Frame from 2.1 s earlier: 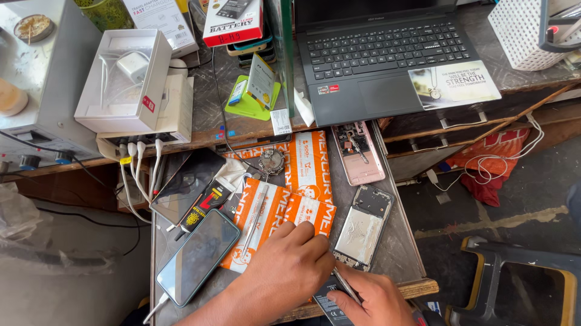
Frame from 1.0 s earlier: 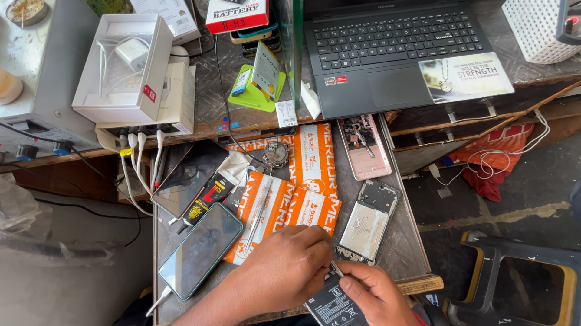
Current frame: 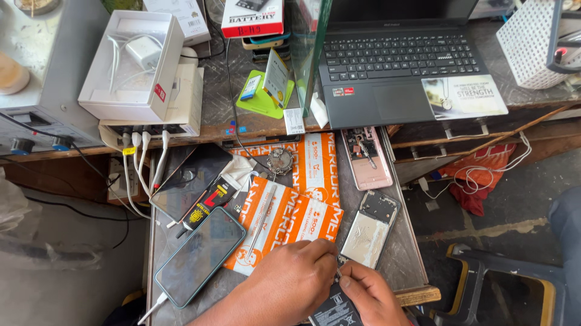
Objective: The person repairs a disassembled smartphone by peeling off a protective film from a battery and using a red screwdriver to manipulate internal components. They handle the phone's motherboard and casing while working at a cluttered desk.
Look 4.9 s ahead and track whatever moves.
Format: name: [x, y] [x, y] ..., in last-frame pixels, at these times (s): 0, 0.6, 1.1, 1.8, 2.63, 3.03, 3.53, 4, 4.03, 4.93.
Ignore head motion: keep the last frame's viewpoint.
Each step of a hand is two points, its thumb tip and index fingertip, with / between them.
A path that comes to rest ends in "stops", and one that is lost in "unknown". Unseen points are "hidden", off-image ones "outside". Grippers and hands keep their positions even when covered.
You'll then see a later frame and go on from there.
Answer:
opened smartphone with exposed black battery and motherboard: [333, 302] [333, 302] [330, 305] [329, 301] hidden hidden [327, 281] [331, 283] [330, 284] [333, 287]
left hand: [327, 283]/[325, 271] [330, 282]/[325, 273] [327, 281]/[326, 269] [327, 282]/[326, 271] [319, 293]/[319, 286] [314, 276]/[325, 264] [328, 269]/[335, 244] [337, 263]/[340, 251] [337, 264]/[341, 251] [339, 270]/[342, 258]
right hand: [344, 282]/[337, 282] [343, 281]/[335, 283] [342, 282]/[337, 287] [344, 280]/[339, 286] [327, 242]/[324, 244] unknown

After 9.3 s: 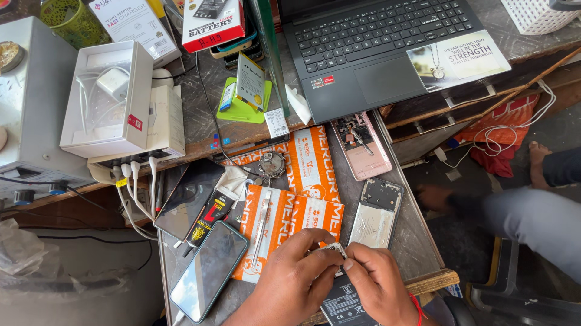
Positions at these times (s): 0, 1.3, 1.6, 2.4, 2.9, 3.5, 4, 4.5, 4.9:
opened smartphone with exposed black battery and motherboard: [340, 291] [335, 289] [335, 288] [339, 263] [346, 260] [354, 271] stops
left hand: [331, 273]/[338, 259] [332, 265]/[326, 253] [332, 265]/[328, 255] [334, 262]/[315, 211] [337, 268]/[331, 228] [339, 265]/[344, 256] [341, 268]/[342, 263] [340, 279]/[343, 272] [336, 266]/[341, 261]
right hand: [347, 258]/[350, 271] [346, 263]/[351, 276] [345, 265]/[349, 276] [373, 243]/[361, 247] [369, 239]/[354, 229] [366, 247]/[360, 232] [366, 249]/[358, 230] [366, 259]/[354, 236] [366, 254]/[356, 235]

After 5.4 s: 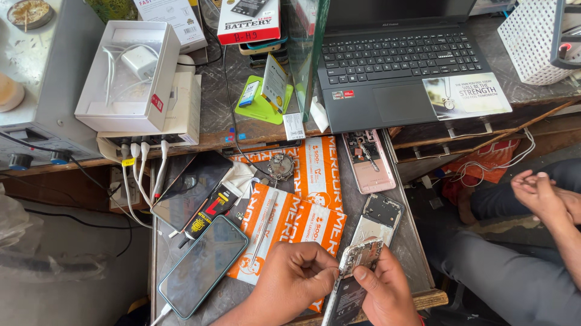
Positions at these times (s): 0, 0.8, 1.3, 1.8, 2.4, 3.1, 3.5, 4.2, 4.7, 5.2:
opened smartphone with exposed black battery and motherboard: [350, 287] [352, 286] [357, 285] [357, 277] [355, 266] [311, 265] stops
left hand: [336, 275]/[336, 274] [334, 281]/[331, 283] [343, 283]/[353, 269] [354, 300]/[357, 272] [340, 287]/[346, 244] [294, 284]/[300, 266] [300, 293]/[306, 271] [304, 292]/[306, 273] [304, 290]/[311, 272] [306, 288]/[312, 269]
right hand: [359, 269]/[354, 243] [358, 273]/[354, 247] [375, 264]/[363, 246] [383, 261]/[374, 250] [380, 259]/[374, 244] [332, 263]/[330, 255] [334, 270]/[328, 262] [332, 274]/[327, 266] [334, 275]/[328, 268] [333, 272]/[332, 266]

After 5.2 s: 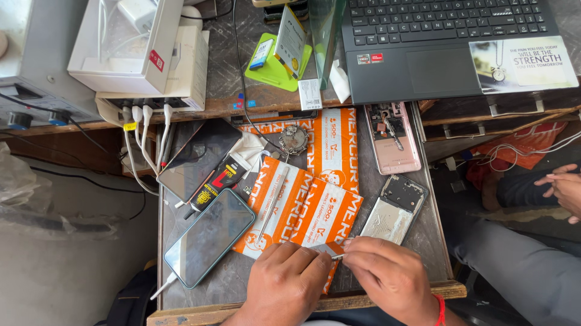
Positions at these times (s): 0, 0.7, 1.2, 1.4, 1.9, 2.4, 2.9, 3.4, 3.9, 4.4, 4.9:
left hand: [319, 275]/[327, 257] [321, 273]/[327, 257] [317, 275]/[329, 256] [318, 273]/[328, 256] [317, 273]/[327, 257] [318, 268]/[325, 254] [317, 275]/[328, 259] [318, 269]/[324, 257] [321, 263]/[319, 253] [321, 263]/[321, 249] [312, 255]/[300, 233]
right hand: [349, 261]/[349, 254] [350, 258]/[348, 250] [352, 253]/[348, 246] [350, 252]/[347, 246] [350, 253]/[347, 247] [346, 255]/[344, 246] [345, 250]/[345, 245] [344, 249]/[343, 244] [334, 251]/[333, 247] [335, 247]/[334, 244] [385, 266]/[382, 220]

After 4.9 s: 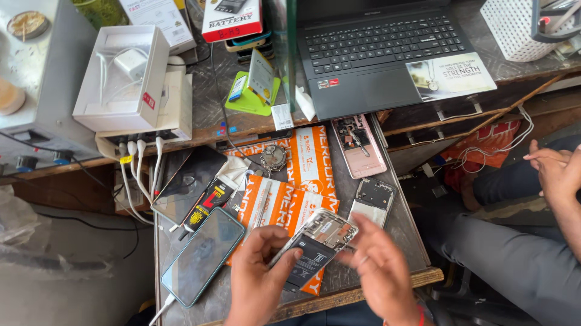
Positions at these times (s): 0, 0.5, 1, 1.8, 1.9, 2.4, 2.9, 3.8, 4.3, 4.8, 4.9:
opened smartphone with exposed black battery and motherboard: [310, 252] [323, 264] [328, 271] [333, 274] [330, 277] [319, 280] [327, 272] [296, 250] [298, 253] [293, 253] [292, 254]
left hand: [298, 252]/[286, 234] [309, 271]/[295, 247] [317, 279]/[303, 253] [321, 281]/[309, 251] [317, 276]/[312, 254] [303, 265]/[303, 268] [279, 273]/[284, 240] [291, 262]/[285, 244] [290, 263]/[287, 249] stops
right hand: [359, 250]/[354, 213] [351, 256]/[343, 238] [346, 260]/[343, 237] [358, 246]/[348, 241] [355, 248]/[345, 243] [333, 267]/[322, 241] [321, 247]/[300, 235] [318, 251]/[309, 239] [314, 253]/[305, 243] [307, 247]/[301, 241] [303, 246]/[299, 241]

